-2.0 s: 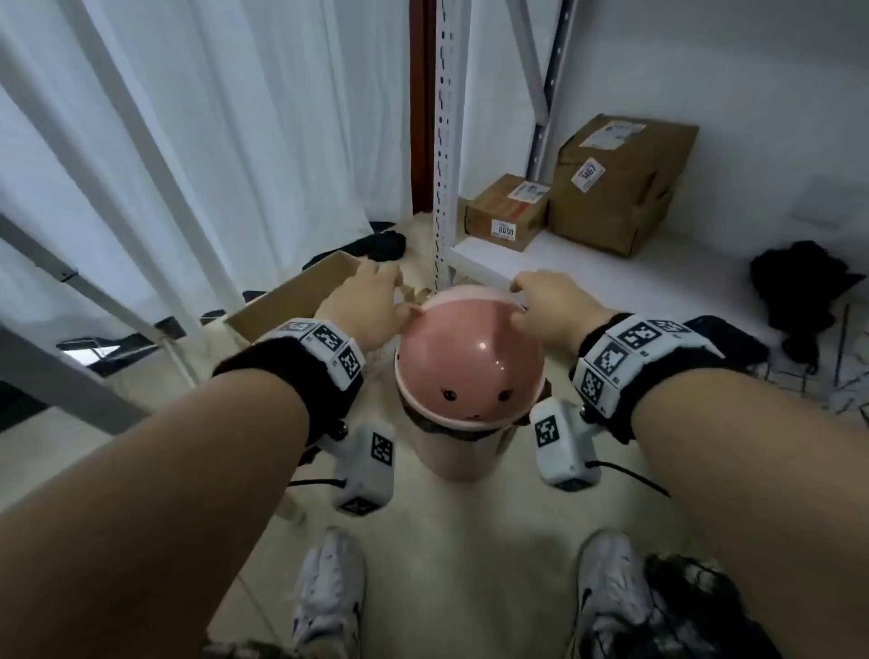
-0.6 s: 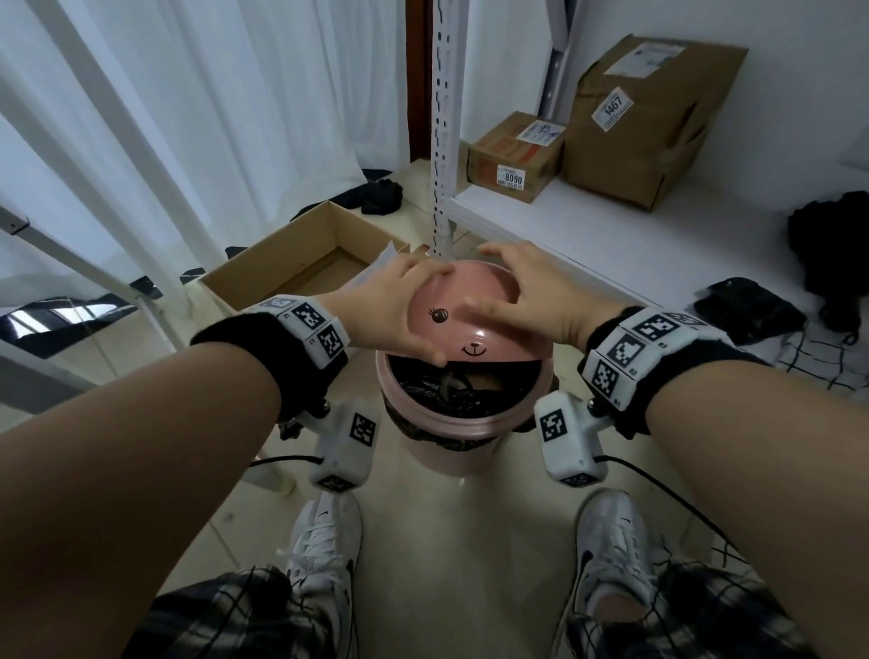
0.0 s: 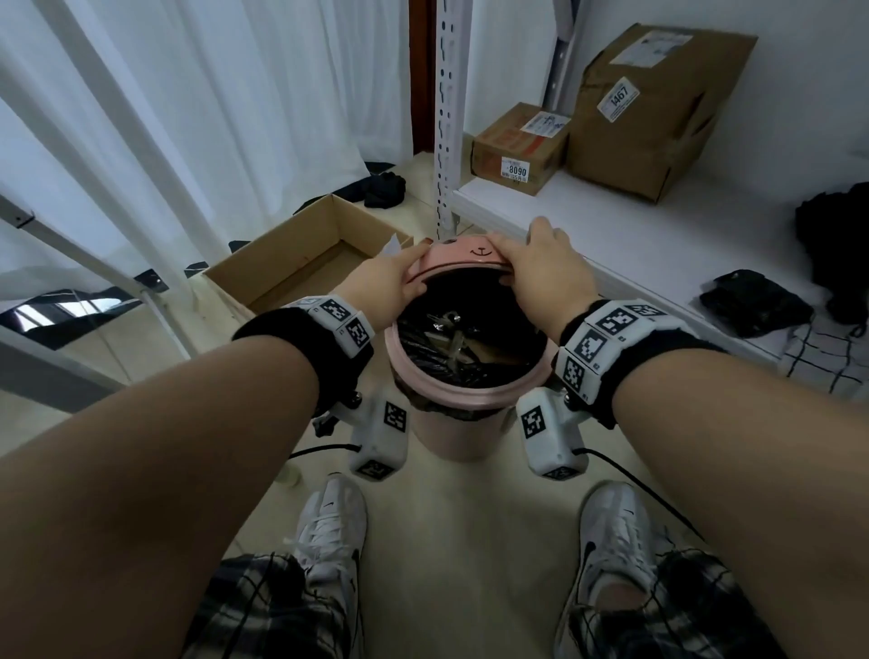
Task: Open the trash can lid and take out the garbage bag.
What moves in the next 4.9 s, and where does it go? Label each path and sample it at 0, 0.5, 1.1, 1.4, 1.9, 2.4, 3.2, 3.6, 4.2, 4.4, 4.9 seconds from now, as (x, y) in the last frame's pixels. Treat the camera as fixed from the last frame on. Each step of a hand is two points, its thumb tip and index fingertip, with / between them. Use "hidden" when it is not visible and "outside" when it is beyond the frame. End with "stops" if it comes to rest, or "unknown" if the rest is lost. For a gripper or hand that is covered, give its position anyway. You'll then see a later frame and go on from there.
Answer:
pink bear-face trash can lid: (466, 279) (484, 288) (485, 275) (495, 252) (527, 259) (520, 250) (524, 253) (553, 275) (490, 248) (493, 255) (511, 255)
pink trash can body: (463, 408) (463, 408) (468, 389) (454, 374) (466, 371) (491, 363) (488, 369) (472, 378) (471, 377) (469, 387) (457, 365)
black garbage bag with blue drawstring: (468, 340) (468, 340) (486, 316) (489, 291) (506, 291) (496, 288) (484, 293) (493, 327) (474, 302) (483, 304) (470, 299)
left hand: (425, 282)/(426, 239) (419, 308)/(416, 301) (424, 331)/(412, 316) (439, 308)/(434, 328) (463, 306)/(467, 324) (474, 312)/(456, 319) (470, 319)/(454, 330) (454, 324)/(434, 322) (448, 315)/(452, 254) (460, 298)/(435, 251) (450, 294)/(435, 289)
right hand: (506, 266)/(490, 225) (450, 360)/(468, 336) (461, 373)/(457, 369) (466, 344)/(472, 336) (466, 336)/(487, 324) (481, 322)/(495, 307) (484, 319)/(497, 307) (467, 319)/(502, 318) (472, 321)/(479, 304) (464, 338)/(473, 321) (463, 293)/(479, 293)

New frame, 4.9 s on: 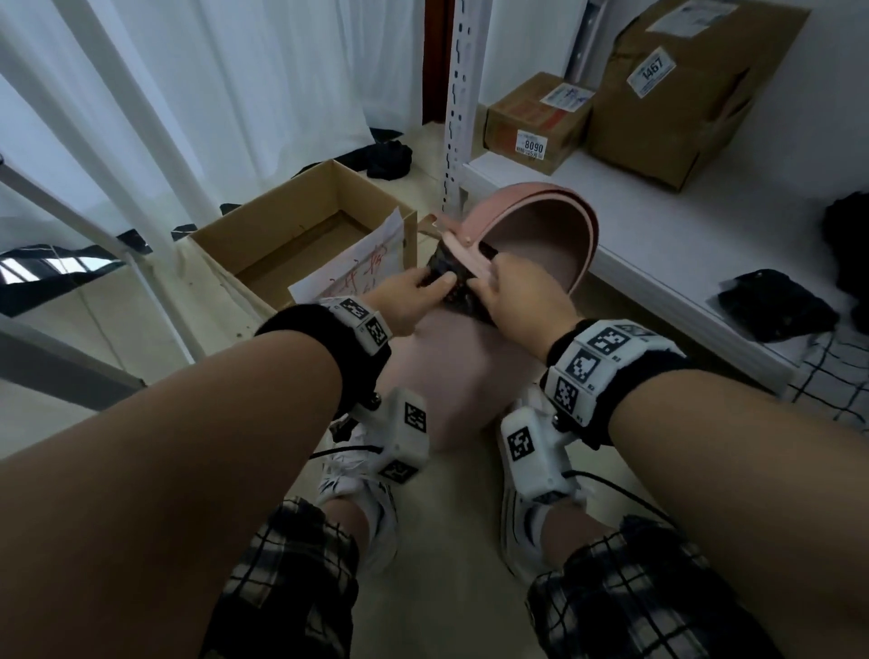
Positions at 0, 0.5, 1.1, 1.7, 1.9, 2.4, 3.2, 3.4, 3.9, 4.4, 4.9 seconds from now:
pink bear-face trash can lid: (524, 236) (550, 235) (575, 234) (577, 231) (576, 232) (529, 231) (476, 234) (488, 234) (484, 237) (502, 239) (521, 248)
pink trash can body: (459, 356) (487, 345) (521, 337) (531, 335) (529, 338) (472, 357) (456, 384) (458, 383) (455, 394) (482, 371) (500, 383)
black garbage bag with blue drawstring: (475, 283) (493, 278) (522, 268) (529, 266) (529, 268) (501, 291) (471, 304) (480, 308) (474, 318) (517, 292) (535, 306)
left hand: (454, 275)/(438, 269) (483, 366)/(429, 275) (523, 367)/(492, 261) (525, 369)/(493, 262) (525, 372)/(495, 262) (488, 320)/(451, 227) (463, 306)/(455, 287) (473, 303)/(470, 281) (466, 317)/(464, 299) (491, 326)/(486, 305) (498, 351)/(499, 325)
right hand: (469, 275)/(486, 276) (511, 274)/(520, 281) (551, 264)/(555, 268) (557, 262)/(554, 263) (557, 264)/(556, 251) (470, 284)/(484, 273) (480, 322)/(482, 310) (480, 341)/(485, 321) (475, 349)/(481, 319) (504, 345)/(509, 333) (508, 367)/(527, 351)

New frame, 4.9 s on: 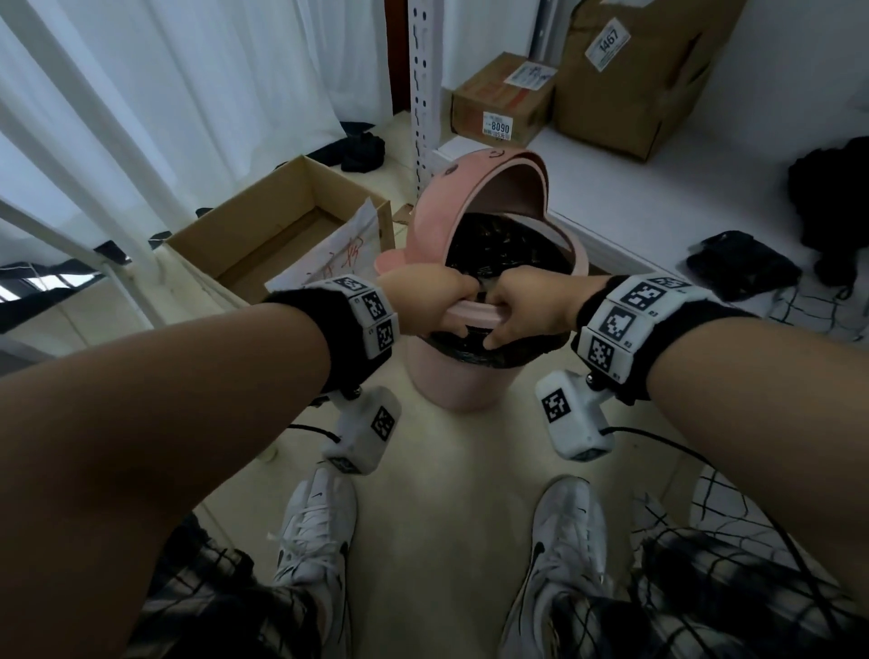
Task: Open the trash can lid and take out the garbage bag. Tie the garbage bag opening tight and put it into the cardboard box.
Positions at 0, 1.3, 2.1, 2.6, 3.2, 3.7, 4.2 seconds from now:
pink bear-face trash can lid: (478, 224) (319, 297) (348, 353) (360, 384) (353, 398) stops
pink trash can body: (468, 356) (444, 378) (452, 342) (448, 336) (432, 348) (475, 349) (486, 349)
black garbage bag with blue drawstring: (496, 279) (445, 344) (488, 283) (478, 295) (448, 310) (475, 342) (486, 343)
left hand: (469, 328)/(469, 303) (359, 257)/(333, 260) (363, 333)/(361, 340) (350, 360)/(355, 368) (407, 273)/(383, 304) (419, 294)/(415, 289) (424, 255)/(420, 292)
right hand: (480, 342)/(497, 326) (418, 244)/(384, 206) (410, 305)/(425, 296) (404, 311)/(406, 288) (433, 275)/(431, 258) (470, 286)/(464, 243) (509, 290)/(514, 259)

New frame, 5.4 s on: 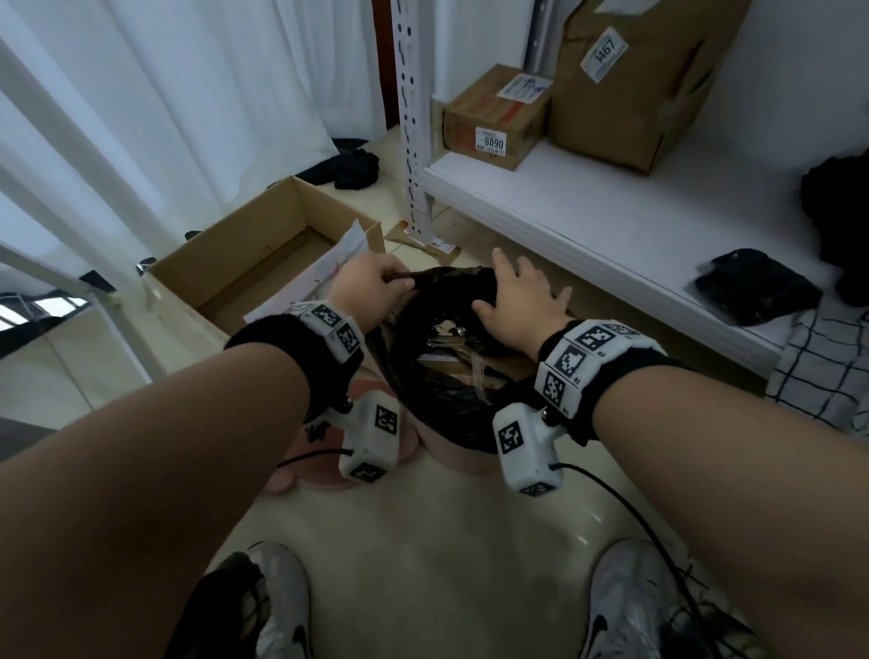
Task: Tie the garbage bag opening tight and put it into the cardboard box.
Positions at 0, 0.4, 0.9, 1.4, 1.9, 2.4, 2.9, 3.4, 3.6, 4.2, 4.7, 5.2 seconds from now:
black garbage bag with blue drawstring: (455, 356) (440, 355) (482, 361) (453, 340) (463, 321) (479, 324) (469, 315) (460, 302) (453, 310) (466, 298) (478, 304) (456, 307)
left hand: (409, 276)/(408, 281) (381, 277)/(366, 282) (423, 311)/(399, 283) (365, 320)/(350, 316) (408, 281)/(376, 221) (447, 232)/(431, 238) (503, 367)/(484, 311) (454, 383)/(460, 360) (440, 387)/(439, 377) (472, 360)/(462, 324) (391, 323)/(395, 313) (379, 240)/(359, 239)
right hand: (476, 303)/(491, 249) (437, 288)/(450, 285) (546, 328)/(556, 286) (532, 267)/(536, 256) (516, 232)/(521, 231) (550, 288)/(562, 293) (554, 319)/(552, 313) (581, 267)/(575, 220) (508, 364)/(494, 308) (498, 320)/(503, 319) (529, 319)/(523, 317) (521, 273)/(519, 208)

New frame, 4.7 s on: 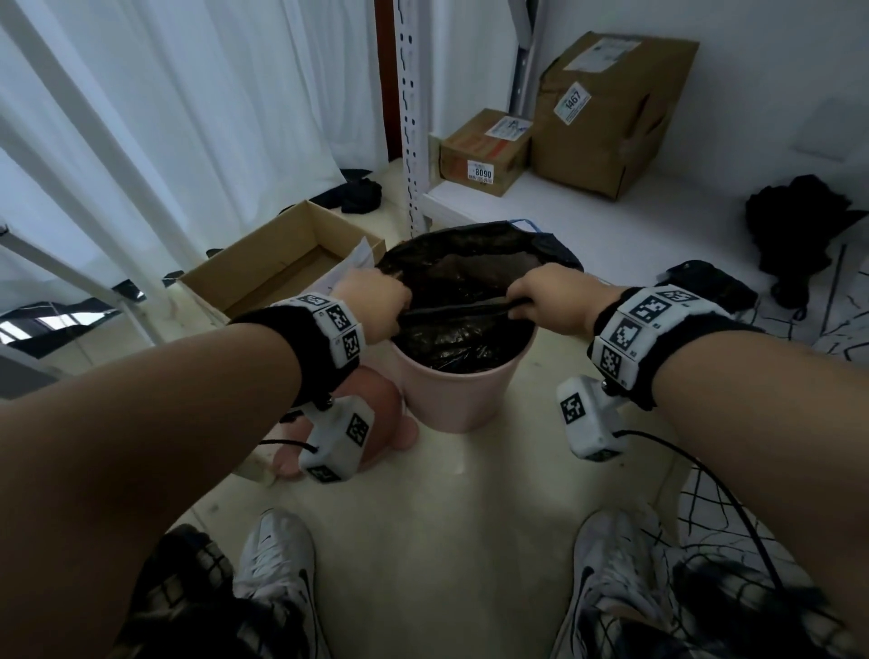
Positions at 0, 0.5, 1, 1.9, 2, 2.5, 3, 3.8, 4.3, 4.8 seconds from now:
black garbage bag with blue drawstring: (468, 299) (451, 301) (446, 305) (448, 334) (447, 333) (441, 306) (461, 331) (467, 321) (472, 311) (482, 326)
left hand: (397, 314)/(400, 307) (389, 246)/(373, 246) (353, 277)/(327, 255) (381, 332)/(346, 330) (383, 322)/(347, 330) (363, 264)/(355, 274) (369, 263)/(373, 275) (418, 258)/(398, 257) (413, 200)/(413, 209) (433, 147)/(441, 154)
right hand: (509, 309)/(505, 310) (503, 273)/(500, 222) (511, 263)/(514, 254) (530, 324)/(535, 328) (523, 330)/(533, 316) (480, 260)/(481, 257) (542, 262)/(535, 262) (518, 255)/(524, 279) (550, 257)/(556, 268) (546, 158)/(537, 151)

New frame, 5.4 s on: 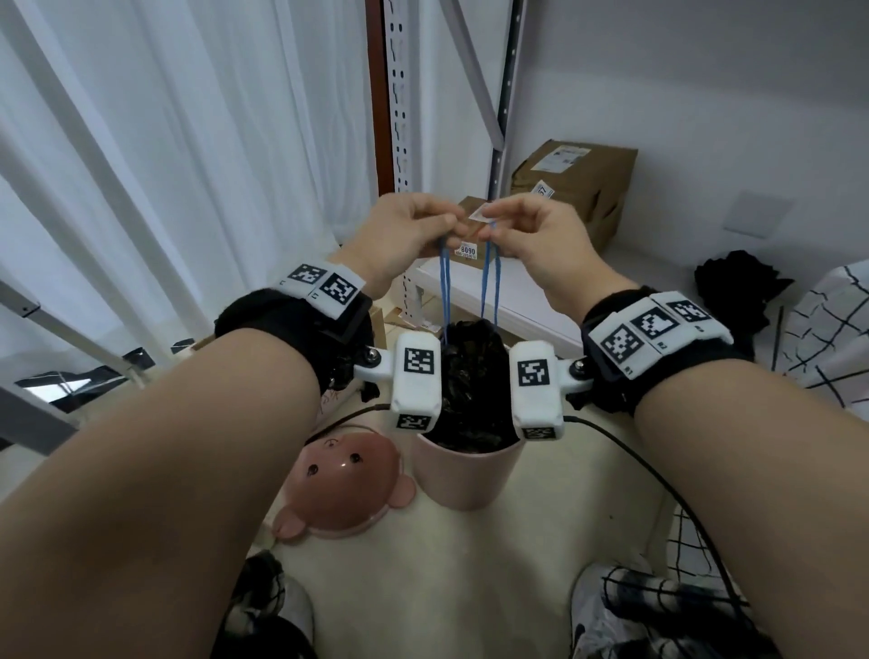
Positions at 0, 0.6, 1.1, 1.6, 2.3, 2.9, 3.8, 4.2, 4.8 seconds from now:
black garbage bag with blue drawstring: (474, 386) (469, 375) (456, 391) (465, 400) (449, 408) (464, 402) (453, 412) (454, 410) (460, 393)
left hand: (453, 224)/(467, 219) (437, 232)/(451, 255) (369, 248)/(377, 279) (411, 385)/(395, 380) (419, 362)/(407, 357) (449, 415)/(447, 396) (414, 306)/(405, 329) (405, 312)/(406, 329) (434, 319)/(422, 347)
right hand: (487, 234)/(481, 217) (426, 294)/(436, 267) (447, 362)/(452, 352) (449, 428)/(445, 395) (455, 420)/(445, 365) (467, 414)/(462, 399) (444, 372)/(448, 386) (436, 370)/(451, 384) (463, 327)/(470, 344)

